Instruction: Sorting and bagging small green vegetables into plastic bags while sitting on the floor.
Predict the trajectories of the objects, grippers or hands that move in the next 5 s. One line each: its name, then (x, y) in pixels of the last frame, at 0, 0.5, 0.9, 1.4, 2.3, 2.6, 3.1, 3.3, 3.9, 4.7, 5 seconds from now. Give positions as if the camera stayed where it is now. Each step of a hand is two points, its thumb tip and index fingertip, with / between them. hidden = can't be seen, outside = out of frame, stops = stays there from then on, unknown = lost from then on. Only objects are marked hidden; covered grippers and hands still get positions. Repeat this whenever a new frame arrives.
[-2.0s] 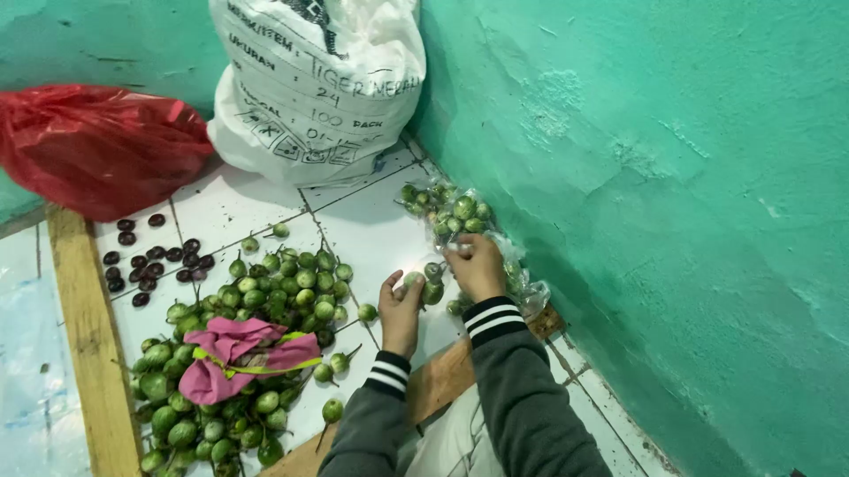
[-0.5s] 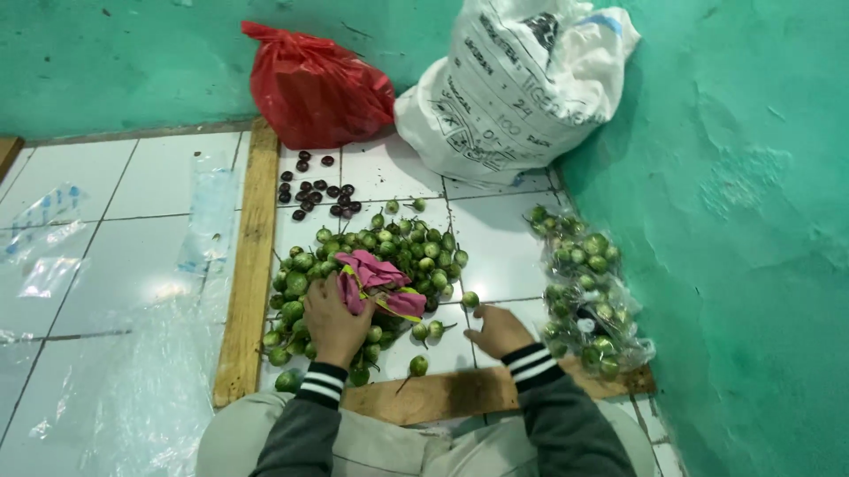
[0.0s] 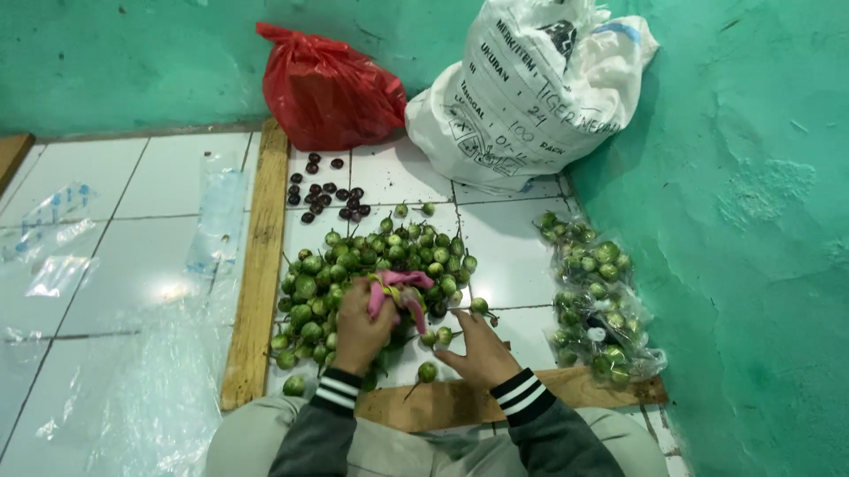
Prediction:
pink cloth with yellow trim: (399, 291) (438, 344) (434, 358) (436, 370) (429, 407) (430, 417) (422, 426) (438, 406) (512, 365) (516, 343) (478, 328)
left hand: (389, 304)/(387, 312) (426, 350)/(427, 341) (427, 350)/(426, 364) (423, 363)/(416, 362) (424, 372)/(425, 382) (413, 384)/(417, 390) (410, 379)/(403, 377) (409, 373)/(403, 371) (459, 339)/(459, 328) (478, 303)/(481, 295) (471, 327)/(473, 317)
right hand: (433, 346)/(452, 308) (461, 316)/(473, 339) (430, 353)/(428, 350) (435, 355)/(439, 358) (426, 391)/(434, 378) (418, 412)/(433, 402) (421, 437)/(415, 416) (449, 415)/(445, 398) (520, 364)/(523, 353) (521, 347)/(523, 340) (488, 322)/(484, 307)

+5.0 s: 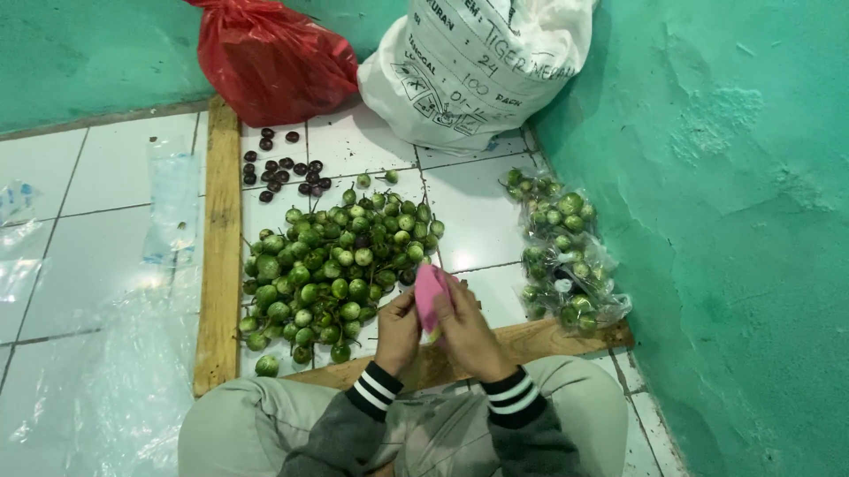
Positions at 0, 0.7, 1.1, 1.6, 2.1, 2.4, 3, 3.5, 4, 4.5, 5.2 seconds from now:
pink cloth with yellow trim: (430, 297) (431, 317) (410, 337) (431, 318) (413, 333) (408, 336) (423, 322) (403, 336) (399, 340) (403, 348) (392, 347)
small round green eggplant: (431, 282) (413, 321) (405, 320) (395, 319) (398, 325) (399, 328) (403, 335) hidden hidden hidden hidden
left hand: (430, 297)/(431, 286) (403, 325)/(405, 312) (398, 329)/(399, 315) (383, 321)/(387, 308) (400, 328)/(403, 316) (395, 326)/(399, 316) (391, 325)/(404, 331) (396, 332)/(400, 331) (389, 327)/(396, 328) (391, 332)/(398, 331) (383, 334)/(391, 335)
right hand: (435, 290)/(435, 275) (432, 289)/(421, 296) (390, 330)/(399, 331) (442, 292)/(423, 300) (408, 308)/(405, 334) (393, 325)/(404, 334) (422, 308)/(411, 315) (395, 328)/(406, 335) (384, 339)/(391, 324) (393, 331)/(400, 325) (379, 344)/(384, 333)

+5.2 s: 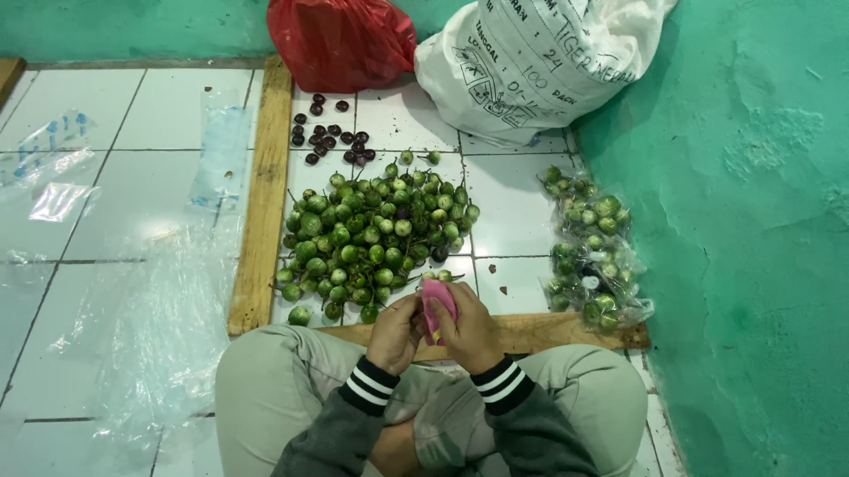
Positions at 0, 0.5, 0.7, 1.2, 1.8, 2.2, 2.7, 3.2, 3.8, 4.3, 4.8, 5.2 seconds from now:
pink cloth with yellow trim: (436, 306) (436, 310) (443, 307) (443, 305) (443, 314) (455, 303) (495, 286) (500, 285) (493, 286) (488, 287) (483, 289) (471, 293)
small round green eggplant: hidden hidden hidden (426, 311) (427, 314) (418, 319) (405, 345) (414, 343) (414, 344) (415, 345) hidden hidden
left hand: (420, 298)/(426, 301) (428, 294)/(431, 293) (432, 293)/(435, 294) (424, 295)/(427, 294) (420, 294)/(427, 291) (415, 297)/(419, 298) (403, 325)/(399, 327) (410, 322)/(400, 327) (405, 323)/(400, 323) (404, 317)/(402, 311) (409, 311)/(408, 305) (420, 303)/(416, 292)
right hand: (426, 300)/(429, 293) (422, 305)/(431, 299) (437, 293)/(438, 300) (437, 296)/(445, 307) (441, 287)/(439, 311) (443, 295)/(450, 295) (495, 267)/(496, 288) (503, 265)/(502, 286) (496, 268)/(497, 289) (487, 270)/(492, 290) (479, 276)/(486, 292) (460, 283)/(474, 294)

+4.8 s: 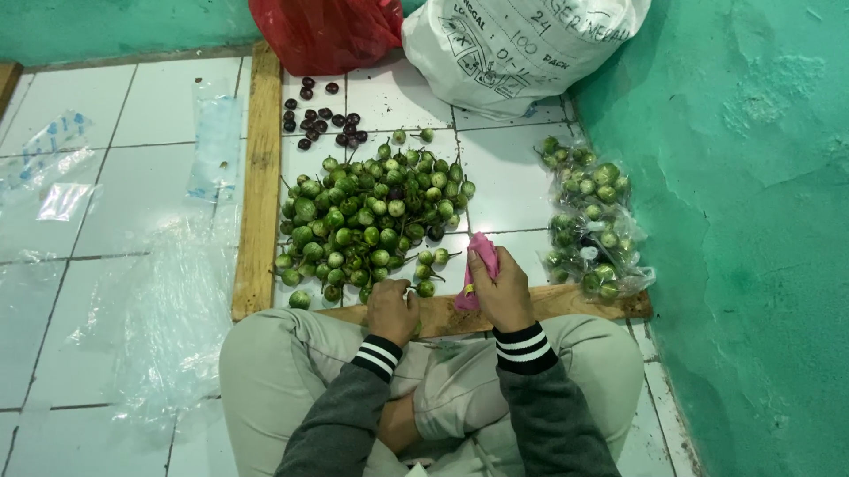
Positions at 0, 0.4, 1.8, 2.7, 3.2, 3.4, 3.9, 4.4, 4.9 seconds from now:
pink cloth with yellow trim: (478, 269) (466, 274) (462, 264) (465, 270) (449, 272) (449, 274) stops
small round green eggplant: (424, 288) (426, 288) (442, 274) (443, 277) (437, 281) (434, 283) (428, 287) (439, 280) (435, 280)
left hand: (409, 295)/(408, 289) (420, 286)/(416, 276) (457, 293)/(450, 273) (448, 290)/(441, 264) (439, 299)/(443, 258) (442, 297)/(443, 258) (438, 292)/(441, 263) (437, 293)/(440, 266) (443, 286)/(448, 278)
right hand: (473, 257)/(482, 272) (455, 265)/(470, 275) (455, 256)/(477, 242) (461, 261)/(463, 275) (430, 279)/(441, 276) (432, 277)/(446, 287) (433, 275)/(453, 291) (452, 254)/(447, 284) (440, 275)/(440, 278)

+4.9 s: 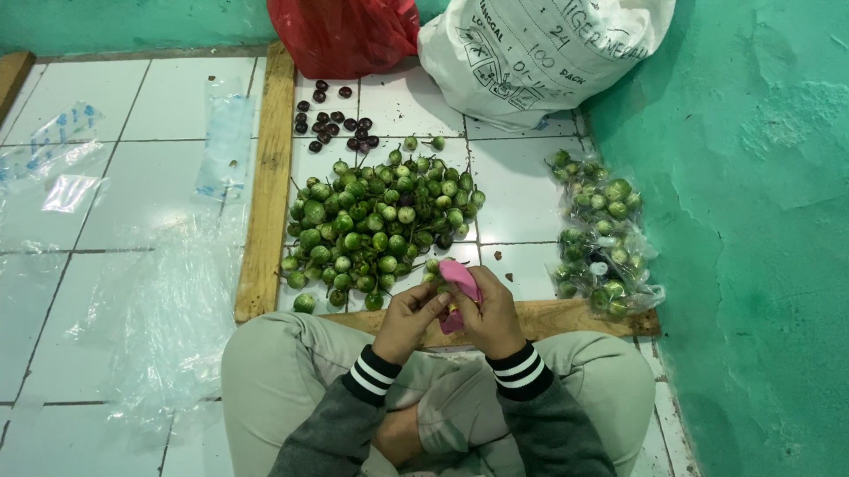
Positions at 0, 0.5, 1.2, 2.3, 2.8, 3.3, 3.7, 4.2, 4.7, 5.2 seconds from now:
pink cloth with yellow trim: (456, 288) (443, 295) (456, 294) (488, 276) (485, 277) (469, 282) (494, 216) (493, 225) (492, 233) (479, 235)
small round green eggplant: (444, 288) hidden hidden hidden (399, 334) stops
left hand: (452, 293)/(456, 285) (428, 287)/(434, 296) (446, 300)/(444, 276) (396, 327)/(390, 327) (394, 319)/(383, 316) (335, 275)/(324, 276) (402, 282)/(396, 272) (432, 281)/(433, 274) (434, 270)/(434, 260) (435, 271)/(434, 256)
right hand: (450, 282)/(449, 285) (434, 294)/(432, 267) (445, 289)/(449, 285) (486, 263)/(490, 266) (482, 262)/(487, 265) (481, 258)/(475, 259) (524, 179)/(505, 204) (526, 190)/(503, 202) (526, 206)/(507, 224) (511, 205)/(492, 228)

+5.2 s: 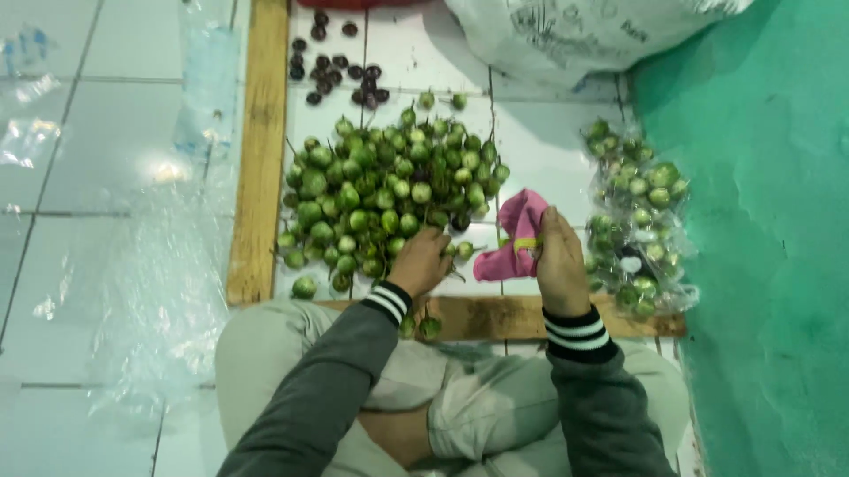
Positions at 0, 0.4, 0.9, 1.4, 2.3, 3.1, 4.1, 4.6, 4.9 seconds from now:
pink cloth with yellow trim: (513, 238) (505, 244) (513, 241) (468, 247) (469, 254) (479, 257) (504, 249) (471, 271) (452, 252)
left hand: (450, 259)/(449, 241) (450, 266)/(452, 247) (448, 236)/(455, 230) (457, 243)/(461, 229) (448, 244)/(452, 233) (461, 251)/(464, 248) (451, 283)/(448, 287) (447, 324)/(445, 320) (445, 322)/(441, 314)
right hand: (556, 206)/(530, 230) (537, 211)/(516, 229) (546, 212)/(525, 226) (460, 245)/(469, 216) (456, 239)/(462, 248) (482, 231)/(463, 239) (513, 221)/(500, 246) (455, 249)/(471, 262) (448, 255)/(473, 229)

